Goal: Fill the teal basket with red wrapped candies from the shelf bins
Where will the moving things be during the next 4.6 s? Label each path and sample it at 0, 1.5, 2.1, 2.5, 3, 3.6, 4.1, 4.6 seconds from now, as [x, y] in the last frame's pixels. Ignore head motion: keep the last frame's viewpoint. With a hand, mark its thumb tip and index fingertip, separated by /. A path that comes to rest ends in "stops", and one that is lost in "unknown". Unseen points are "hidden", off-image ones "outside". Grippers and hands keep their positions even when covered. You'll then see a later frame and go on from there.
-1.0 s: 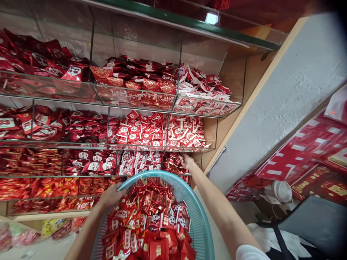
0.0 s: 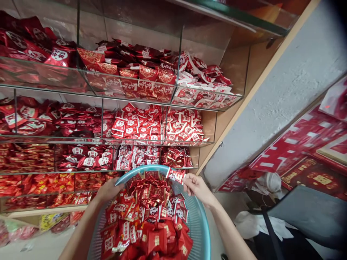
red candy packet with white ends: hidden hidden hidden hidden hidden hidden [180, 159] [168, 208]
right hand: [184, 178]/[185, 185] [188, 165]/[189, 164] [178, 152]/[178, 151] [173, 150]/[176, 151] [169, 157]/[171, 148] [178, 152]/[175, 153] [185, 160]/[184, 161] [174, 205]/[179, 207]

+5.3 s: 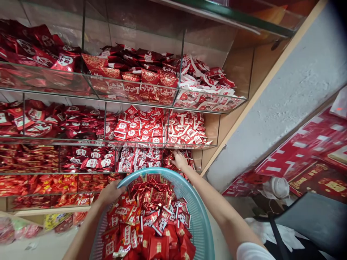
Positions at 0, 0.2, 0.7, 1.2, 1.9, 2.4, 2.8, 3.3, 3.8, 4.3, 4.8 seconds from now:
red candy packet with white ends: hidden hidden [184, 156] [174, 192] [167, 191] hidden hidden hidden hidden hidden hidden
red candy packet with white ends: hidden hidden hidden hidden hidden hidden [183, 160] [183, 159] [166, 205] hidden hidden
right hand: [172, 161]/[173, 154] [173, 159]/[174, 154] [188, 155]/[187, 157] [177, 181]/[178, 182] [170, 179]/[168, 183] [184, 161]/[184, 165] [183, 153]/[182, 154] [186, 157]/[187, 159] [175, 209]/[171, 208] [156, 217]/[153, 218] [165, 211]/[165, 212]

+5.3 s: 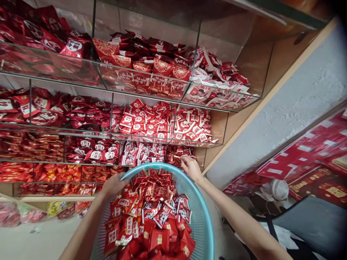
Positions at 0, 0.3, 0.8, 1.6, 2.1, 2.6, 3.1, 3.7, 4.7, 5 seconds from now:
red candy packet with white ends: hidden hidden hidden [184, 163] [172, 206] [166, 211] hidden hidden hidden hidden
red candy packet with white ends: hidden hidden hidden hidden hidden hidden hidden hidden [189, 155] [186, 165]
right hand: [183, 162]/[179, 160] [184, 152]/[181, 150] [183, 151]/[180, 149] [190, 164]/[187, 165] [177, 202]/[178, 208] [169, 223]/[166, 206] [166, 225]/[166, 207] [162, 212]/[166, 198] [192, 154]/[190, 155] [195, 161]/[193, 163]

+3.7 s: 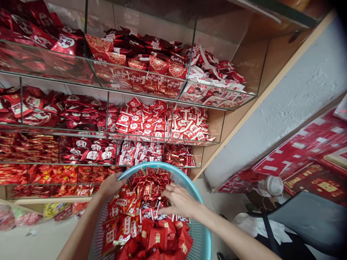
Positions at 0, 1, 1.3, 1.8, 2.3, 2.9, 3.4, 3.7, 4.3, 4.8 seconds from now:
teal plastic basket: [151, 219] [151, 215] [150, 218] [150, 220] [150, 219] [151, 215] [152, 213] [152, 210] [151, 211] [150, 219]
red candy packet with white ends: hidden [186, 154] [184, 164] [180, 190] [176, 196] hidden hidden hidden hidden hidden
red candy packet with white ends: hidden hidden hidden hidden hidden hidden hidden [180, 158] [182, 168] [181, 188]
right hand: [160, 211]/[164, 197] [190, 153]/[188, 154] [193, 159]/[191, 161] [184, 181]/[185, 183] [184, 190]/[178, 188] [186, 157]/[186, 157] [181, 150]/[180, 153] [179, 151]/[178, 153] [185, 164]/[187, 169] [189, 191]/[191, 198]

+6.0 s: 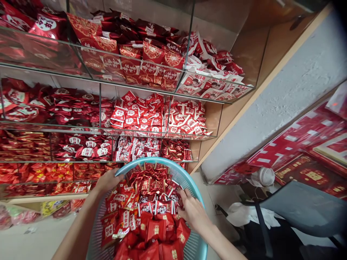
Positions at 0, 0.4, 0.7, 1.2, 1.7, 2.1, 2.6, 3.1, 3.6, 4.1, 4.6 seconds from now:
red candy packet with white ends: hidden hidden hidden hidden hidden hidden hidden hidden hidden [186, 181] [182, 194]
right hand: [183, 206]/[178, 195] [185, 196]/[177, 184] [184, 195]/[184, 194] [184, 199]/[183, 201] [186, 191]/[187, 195] [174, 208]/[178, 209] [193, 152]/[189, 151] [188, 154]/[187, 150] [194, 151]/[190, 152] [193, 177]/[194, 178] [186, 190]/[190, 192]

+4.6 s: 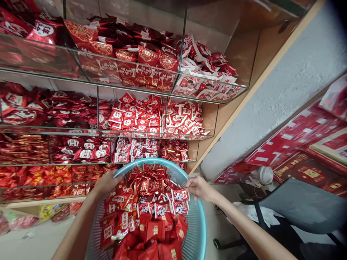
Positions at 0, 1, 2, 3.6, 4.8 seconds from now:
red candy packet with white ends: [181, 194] [165, 199] [162, 199] hidden hidden
red candy packet with white ends: hidden hidden hidden [184, 199] [181, 207]
right hand: [184, 190]/[188, 191] [169, 193]/[172, 194] [185, 153]/[180, 152] [186, 193]/[188, 194] [188, 145]/[186, 142]

